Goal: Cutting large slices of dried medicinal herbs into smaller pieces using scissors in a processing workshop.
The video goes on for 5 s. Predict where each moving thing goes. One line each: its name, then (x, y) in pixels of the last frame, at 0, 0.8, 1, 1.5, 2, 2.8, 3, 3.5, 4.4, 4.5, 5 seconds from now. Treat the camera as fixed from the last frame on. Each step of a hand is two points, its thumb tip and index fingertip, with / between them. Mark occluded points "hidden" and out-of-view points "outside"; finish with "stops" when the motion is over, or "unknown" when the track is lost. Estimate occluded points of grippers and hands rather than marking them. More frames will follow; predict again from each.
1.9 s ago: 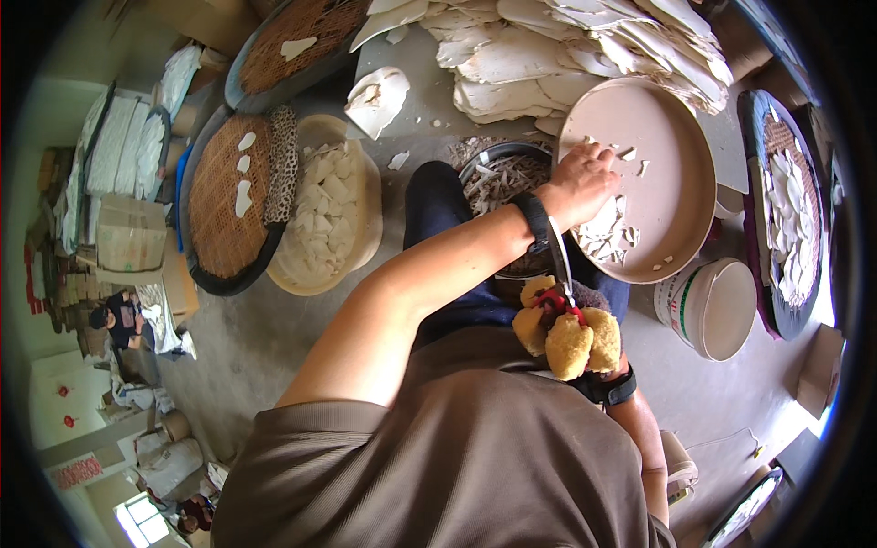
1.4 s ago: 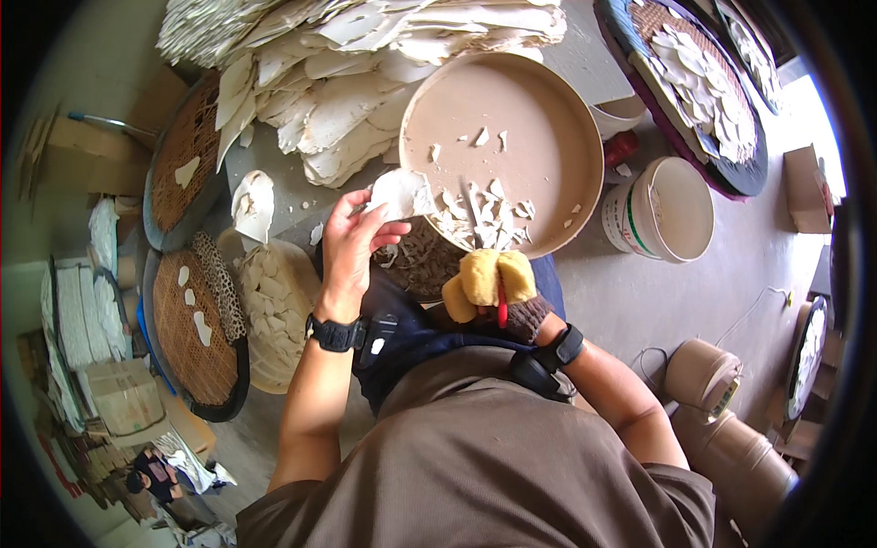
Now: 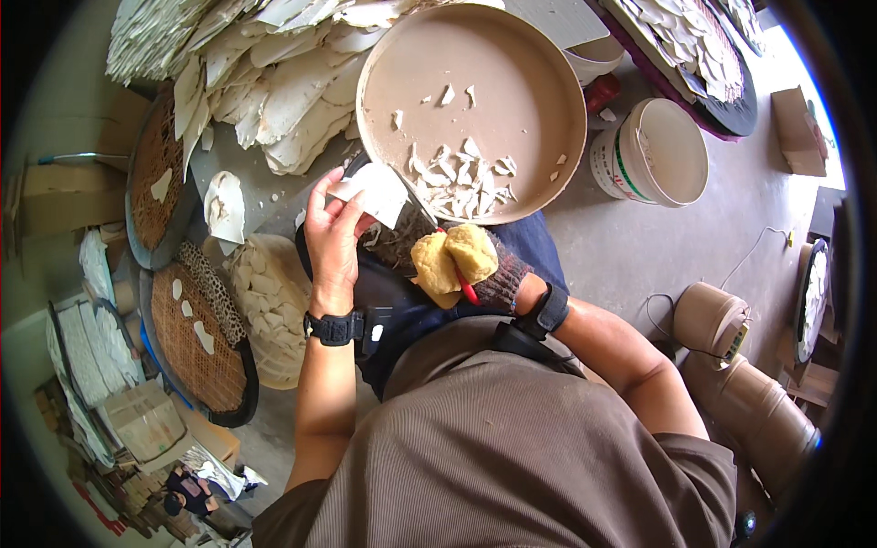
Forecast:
large rounded white herb slice: hidden hidden hidden hidden hidden hidden hidden hidden outside outside (231, 56)
left hand: (359, 194)/(342, 171) (363, 193)/(358, 170) (365, 196)/(362, 171) (368, 196)/(361, 169) (365, 212)/(366, 188) (267, 65)/(285, 66) (288, 14)/(309, 21) (287, 11)/(298, 18) outside outside (227, 99)/(224, 83)
right hand: (436, 257)/(426, 257) (435, 267)/(435, 246) (437, 265)/(435, 249) (432, 272)/(433, 248) (436, 251)/(415, 252) (445, 292)/(441, 276) (449, 281)/(444, 270) (453, 282)/(449, 270) (452, 272)/(448, 268) (451, 271)/(446, 267) (446, 267)/(444, 274)

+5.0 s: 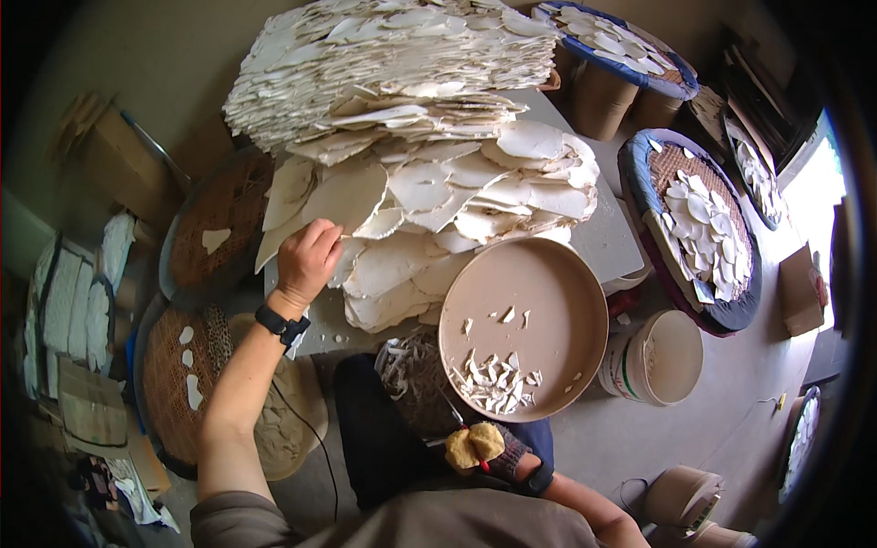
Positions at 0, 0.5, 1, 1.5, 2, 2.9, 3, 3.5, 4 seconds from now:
red scissors with yellow padded handles: (466, 430) (468, 430) (466, 434) (471, 421) (460, 420) (425, 413) (425, 420) (430, 417) (425, 411)
medium white herb slice: hidden (366, 293) (351, 262) (379, 336) (399, 352) (368, 367) (369, 366) (379, 363) (383, 368)
large rounded white herb slice: (345, 195) (346, 217) stops
left hand: (337, 243)/(342, 230) (339, 293)/(339, 287) (329, 282)/(329, 271) (352, 341)/(355, 327) (375, 371)/(393, 365) (371, 382)/(331, 351) (372, 379)/(335, 346) (382, 374)/(344, 340) (383, 379)/(352, 342)
right hand: (461, 443)/(456, 447) (466, 445)/(459, 440) (462, 459)/(463, 448) (472, 435)/(460, 429) (470, 431)/(450, 420) (442, 418)/(417, 413) (440, 425)/(416, 418) (427, 441)/(416, 423) (416, 439)/(404, 425)

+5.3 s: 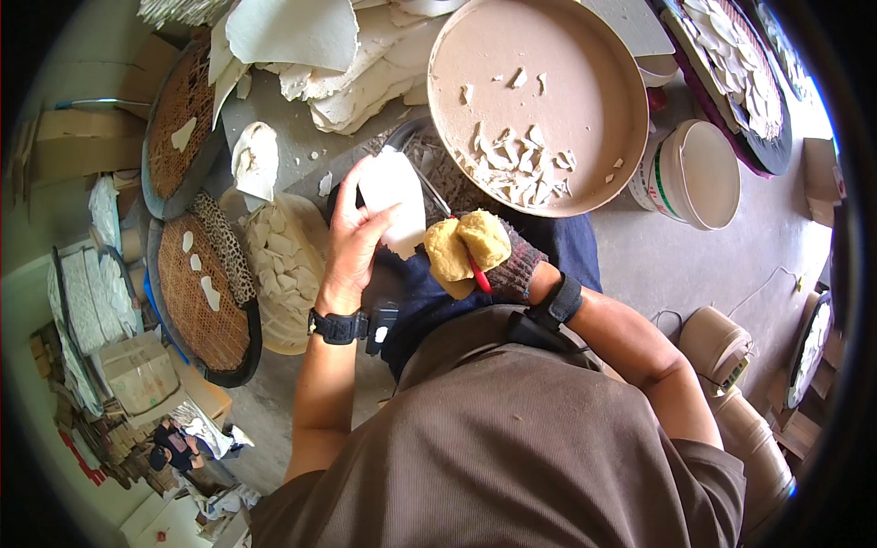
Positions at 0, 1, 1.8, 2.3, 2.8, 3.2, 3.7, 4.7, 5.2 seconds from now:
red scissors with yellow padded handles: (456, 223) (464, 220) (488, 219) (493, 224) (491, 225) (499, 234) (507, 229) (503, 232) (497, 245)
medium white herb slice: (393, 199) (381, 184) (404, 163) (416, 160) (427, 165) (398, 144) (426, 147) (408, 164) hidden
left hand: (397, 207)/(369, 161) (367, 196)/(361, 172) (399, 168)/(358, 140) (414, 167)/(383, 125) (424, 166)/(407, 127) (401, 162)/(409, 152) (396, 163)/(402, 144) (388, 168)/(372, 133) (728, 104)/(744, 43)
right hand: (445, 256)/(435, 244) (457, 249)/(449, 244) (473, 247)/(462, 240) (485, 247)/(466, 242) (485, 245)/(472, 244) (515, 252)/(489, 248) (499, 251)/(482, 247) (498, 252)/(493, 259) (496, 236)/(481, 244)

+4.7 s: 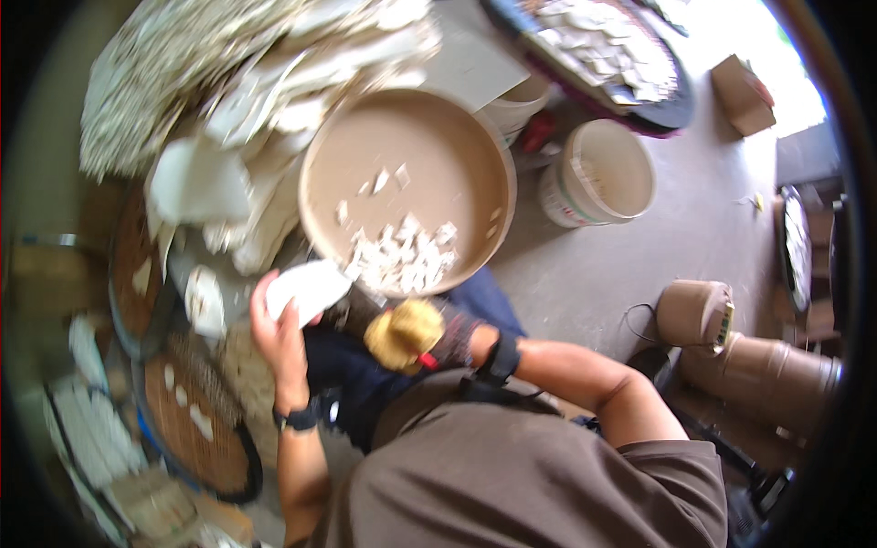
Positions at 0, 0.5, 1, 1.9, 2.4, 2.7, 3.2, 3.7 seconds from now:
red scissors with yellow padded handles: (393, 323) (400, 332) (409, 317) (406, 334) (384, 306) (396, 291) (391, 310) (388, 311)
medium white herb slice: (307, 290) (545, 34) hidden hidden hidden hidden hidden hidden
large rounded white herb slice: (195, 188) (195, 188) (195, 188) (148, 277) (289, 318) (308, 325) (318, 323) (306, 326)
left hand: (292, 299)/(273, 274) (462, 157)/(479, 66) (259, 252)/(262, 238) (154, 309)/(155, 298) (293, 375)/(249, 354) (322, 382)/(267, 364) (322, 377)/(271, 358) (313, 386)/(261, 366)
right hand: (391, 342)/(396, 347) (395, 327)/(389, 335) (413, 336)/(402, 333) (415, 351)/(403, 340) (400, 316)/(380, 324) (380, 337)/(369, 317) (389, 337)/(374, 327) (383, 330)/(374, 328)

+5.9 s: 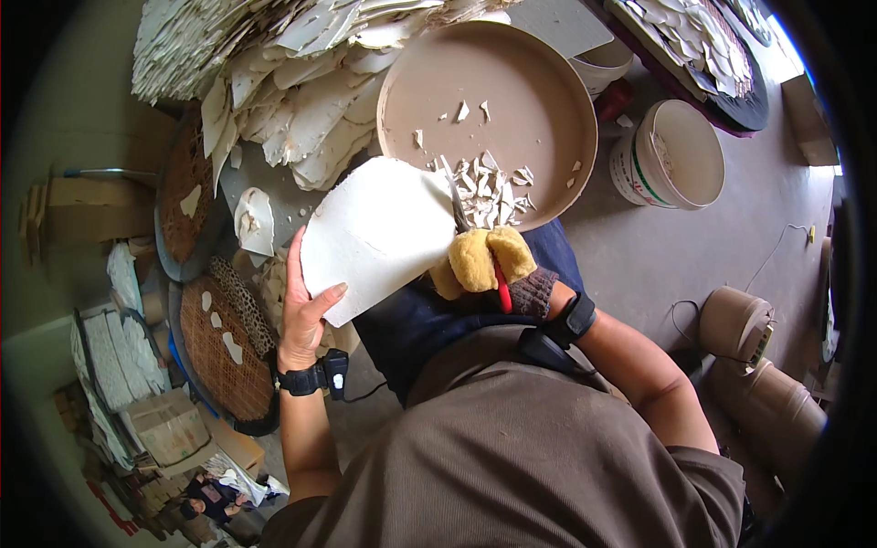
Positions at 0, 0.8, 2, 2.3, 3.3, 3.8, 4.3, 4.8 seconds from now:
red scissors with yellow padded handles: (471, 237) (459, 230) (458, 242) (461, 239) (463, 237) (464, 240) (453, 244) (461, 245)
large rounded white herb slice: (377, 236) (360, 204) (349, 199) (361, 204) (379, 215) (389, 231) (364, 244) (367, 254)
left hand: (344, 288)/(307, 230) (364, 216)/(353, 200) (341, 218)/(289, 194) (352, 222)/(303, 195) (363, 227)/(325, 188) (372, 244)/(339, 199) (341, 244)/(325, 199) (348, 250)/(343, 199)
right hand: (488, 241)/(466, 239) (445, 262)/(439, 249) (468, 253)/(448, 254) (463, 263)/(444, 256) (455, 268)/(440, 256) (456, 266)/(447, 259) (449, 276)/(437, 270) (460, 269)/(447, 267)

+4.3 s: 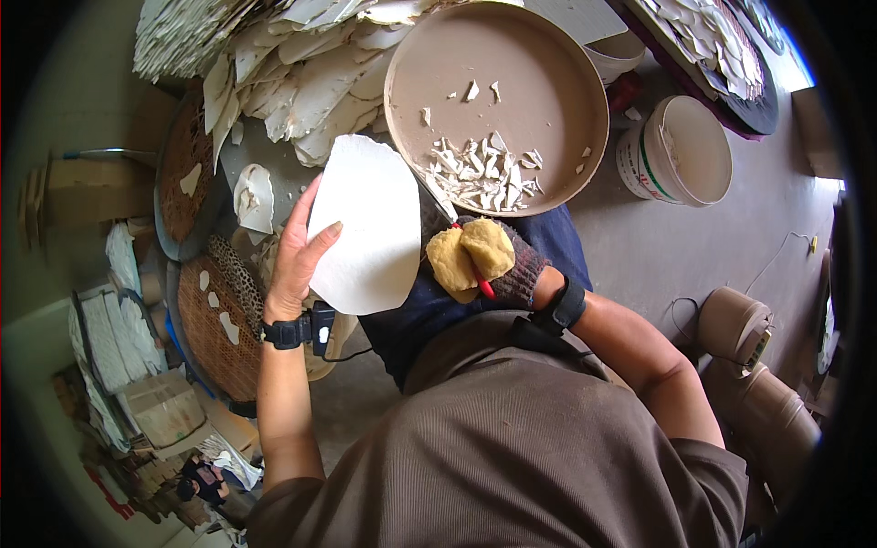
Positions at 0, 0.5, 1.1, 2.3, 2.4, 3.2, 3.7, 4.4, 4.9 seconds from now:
red scissors with yellow padded handles: (458, 229) (466, 230) (476, 250) (519, 243) (517, 231) (506, 238) stops
large rounded white herb slice: (366, 225) (368, 235) (383, 266) (385, 254) outside hidden hidden hidden hidden
rough-edged cream herb slice: hidden hidden hidden hidden hidden hidden (337, 82) (366, 88) (340, 112)
left hand: (342, 224)/(327, 178) (349, 230)/(346, 179) (368, 263)/(373, 210) (394, 203)/(424, 160) outside (333, 94)/(343, 89) (300, 87)/(305, 81) (346, 93)/(347, 78) (334, 155)/(336, 130)
right hand: (452, 261)/(440, 254) (463, 255)/(450, 252) (472, 281)/(466, 272) (518, 256)/(508, 260) (519, 247)/(507, 251) (508, 276)/(503, 257) (506, 270)/(500, 252) stops

